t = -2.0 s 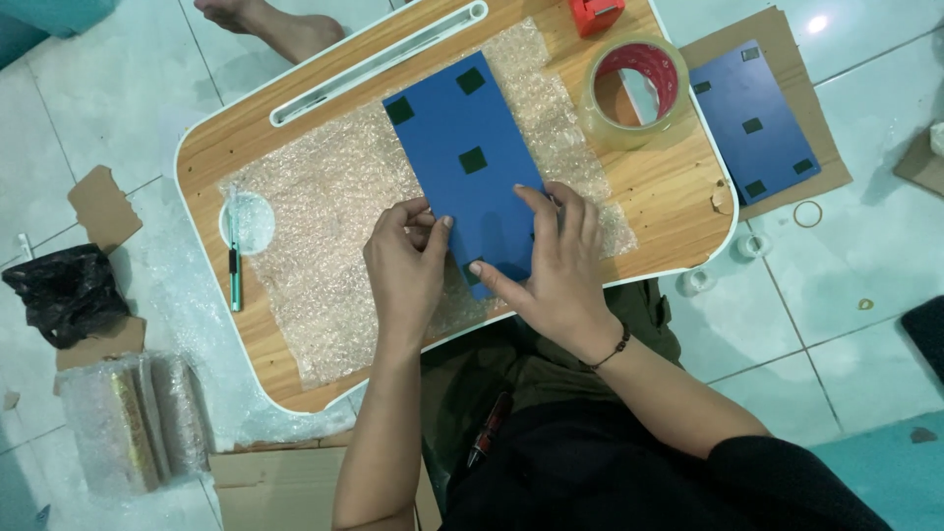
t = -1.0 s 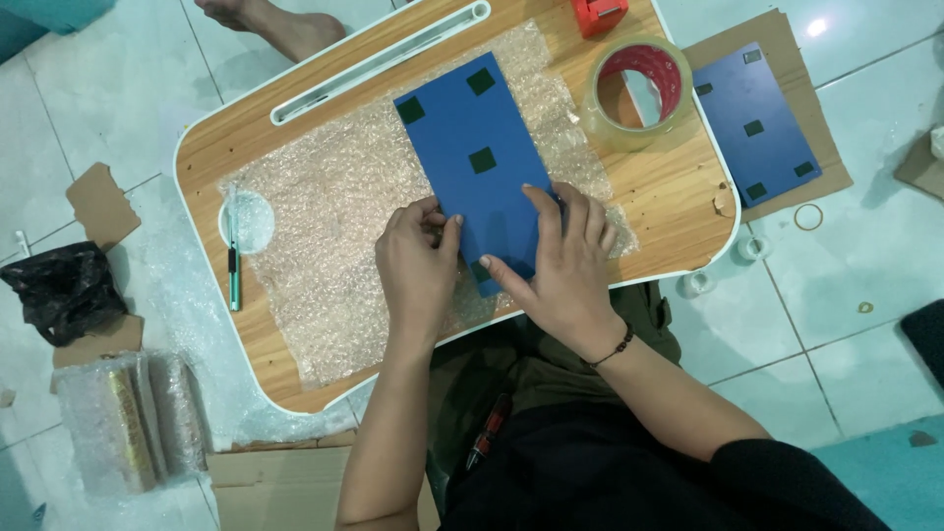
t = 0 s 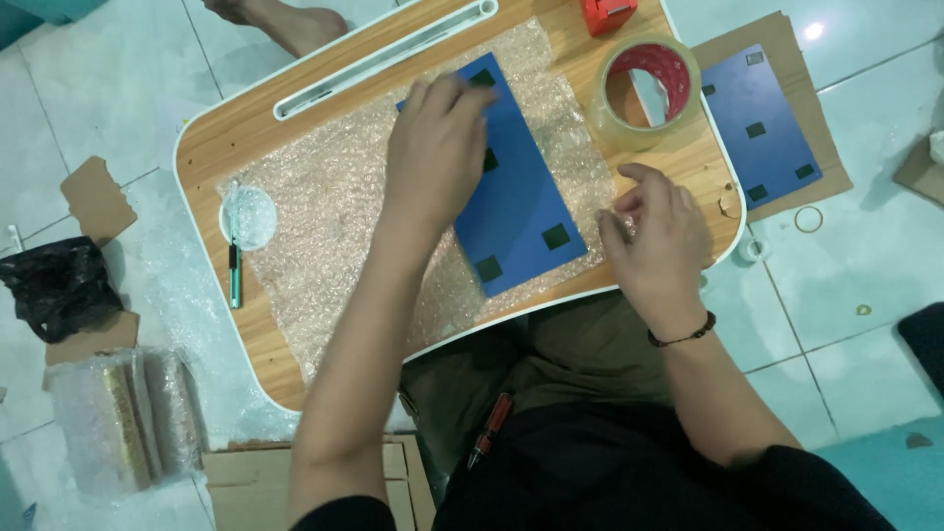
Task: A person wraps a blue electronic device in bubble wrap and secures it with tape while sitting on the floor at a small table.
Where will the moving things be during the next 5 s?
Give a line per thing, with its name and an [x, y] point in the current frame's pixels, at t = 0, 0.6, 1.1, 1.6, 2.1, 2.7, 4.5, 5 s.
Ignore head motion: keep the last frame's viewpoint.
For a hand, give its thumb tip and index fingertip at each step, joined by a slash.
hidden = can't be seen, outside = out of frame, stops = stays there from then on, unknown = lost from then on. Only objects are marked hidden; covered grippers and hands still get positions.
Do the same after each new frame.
blue flat electronic device: [491, 174] [491, 174] [491, 174] [491, 174] [478, 181] [469, 177] [492, 184] [492, 184]
bubble wrap sheet: [386, 209] [415, 232] [401, 229] [361, 205] [351, 209] [370, 204] stops
left hand: [476, 118]/[489, 95] [508, 43]/[507, 37] [456, 88]/[461, 81] [489, 113]/[468, 82] [475, 138]/[463, 102] [477, 258]/[466, 224] [595, 61]/outside [615, 50]/outside
right hand: [605, 220]/[621, 173] [574, 241]/[579, 208] [548, 284]/[533, 268] [538, 276]/[520, 204] [526, 264]/[505, 194] [647, 161]/[643, 140] outside outside/[624, 9]

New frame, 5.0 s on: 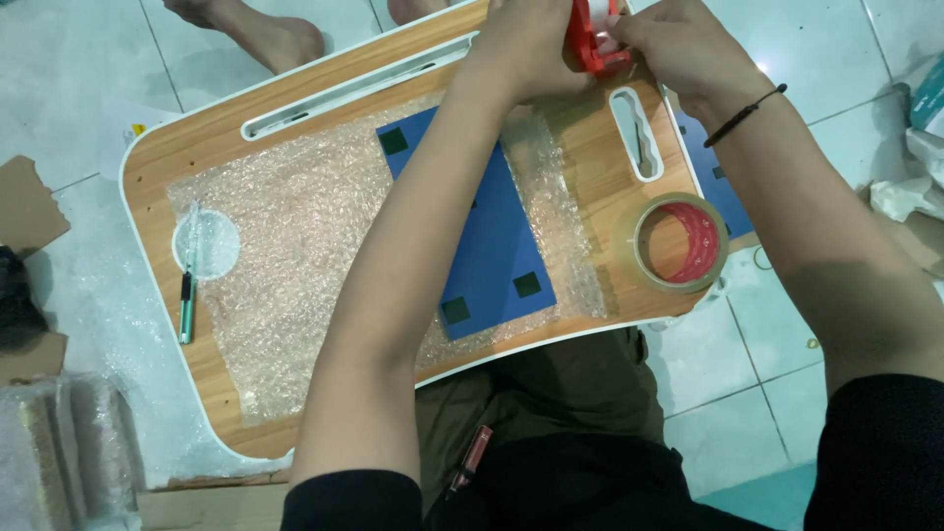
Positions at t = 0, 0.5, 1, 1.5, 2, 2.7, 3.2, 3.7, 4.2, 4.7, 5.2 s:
left hand: [593, 87]/outside [618, 79]/[593, 4] [607, 79]/[589, 9] [596, 72]/[588, 17] [588, 68]/[585, 16] [588, 75]/[579, 13] [598, 74]/[585, 9] [595, 75]/[585, 15] [602, 76]/outside [602, 78]/outside [593, 79]/[591, 3]
right hand: [612, 30]/[603, 50] [620, 27]/[611, 42] [629, 45]/[623, 69] [627, 65]/[620, 77] [640, 59]/[636, 74] [611, 24]/[618, 26] [629, 62]/[657, 11] [622, 69]/[651, 18] [624, 80]/[654, 28] [629, 23]/outside [617, 37]/outside

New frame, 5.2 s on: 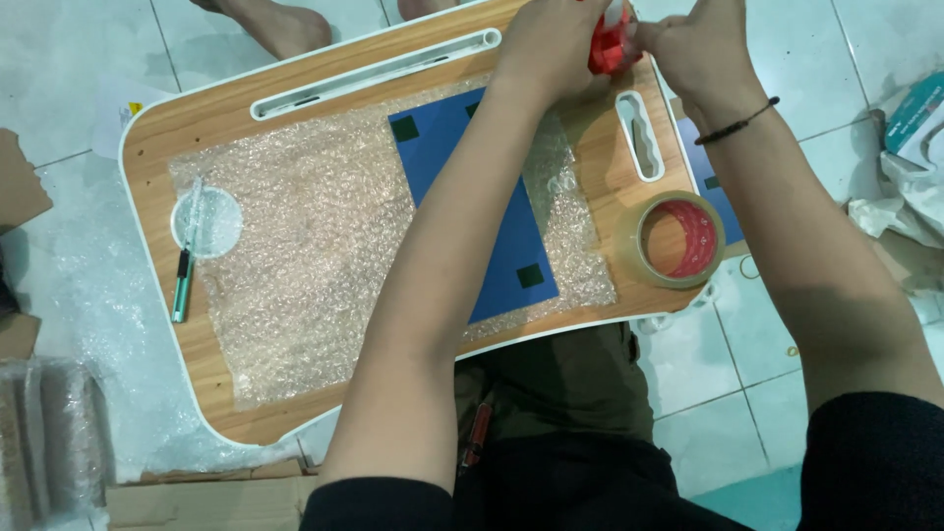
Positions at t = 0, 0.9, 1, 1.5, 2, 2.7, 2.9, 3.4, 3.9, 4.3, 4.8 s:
bubble wrap sheet: [376, 236] [376, 236] [376, 236] [376, 236] [376, 236] [369, 219] [377, 222] [376, 223] [378, 222] stops
red tape dispenser: [611, 41] [605, 42] [607, 41] [608, 41] [614, 33] [603, 75] [603, 75] hidden hidden hidden hidden
small clear tape strip: hidden [620, 64] [621, 63] [617, 80] [677, 100] [606, 263] [550, 267] [527, 262] [529, 263] [527, 259] [502, 268]
left hand: [607, 78]/[609, 3] [605, 77]/[605, 3] [607, 78]/[605, 7] [605, 82]/[604, 5] [611, 71]/[605, 15] [525, 227]/[531, 219] [506, 247]/[515, 231] [523, 243]/[517, 231] [526, 270]/[523, 252] [515, 259]/[516, 260] [491, 279]/[491, 268]
right hand: [634, 37]/outside [632, 72]/[668, 8] [629, 72]/outside [637, 76]/[661, 14] [720, 89]/outside [630, 259]/[714, 192] [575, 270]/[619, 200] [560, 265]/[590, 205] [558, 263]/[580, 205] [568, 265]/[594, 201] [528, 268]/[544, 198]

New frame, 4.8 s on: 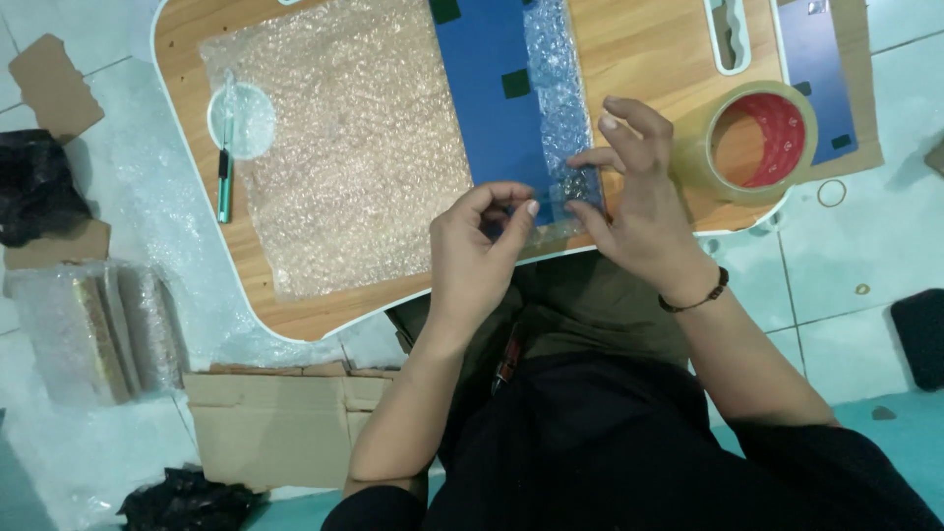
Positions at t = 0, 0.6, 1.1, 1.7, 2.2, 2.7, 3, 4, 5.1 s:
bubble wrap sheet: [409, 133] [396, 133] [395, 134] [397, 135] [395, 137] [392, 140] [392, 136] [387, 137] [399, 146]
left hand: [529, 213]/[530, 200] [515, 221]/[525, 200] [523, 223]/[524, 202] [532, 209]/[519, 203] [518, 200]/[493, 196] [502, 175]/[501, 150] [521, 180]/[528, 138] [508, 147]/[508, 146] [531, 117]/[517, 135]
right hand: [571, 203]/[603, 118] [551, 202]/[569, 137] [556, 194]/[571, 123] [554, 192]/[570, 103] [549, 193]/[566, 107] [543, 195]/[559, 127] [546, 198]/[574, 130] [574, 156]/[627, 84] [556, 144]/[576, 46]

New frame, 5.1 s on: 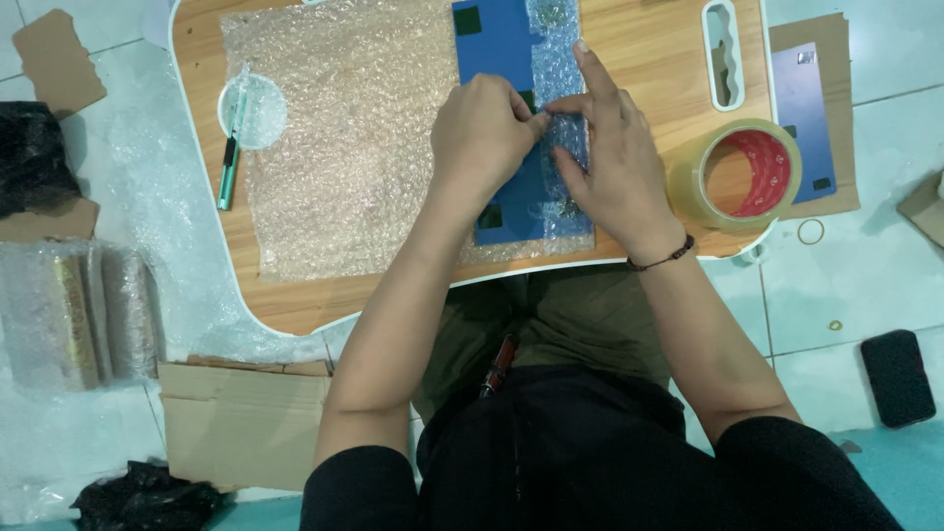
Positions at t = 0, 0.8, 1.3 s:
left hand: [538, 120]/[524, 137] [507, 119]/[499, 121] [563, 124]/[559, 122]
right hand: [561, 147]/[585, 52] [560, 151]/[584, 57] [572, 198]/[564, 110]

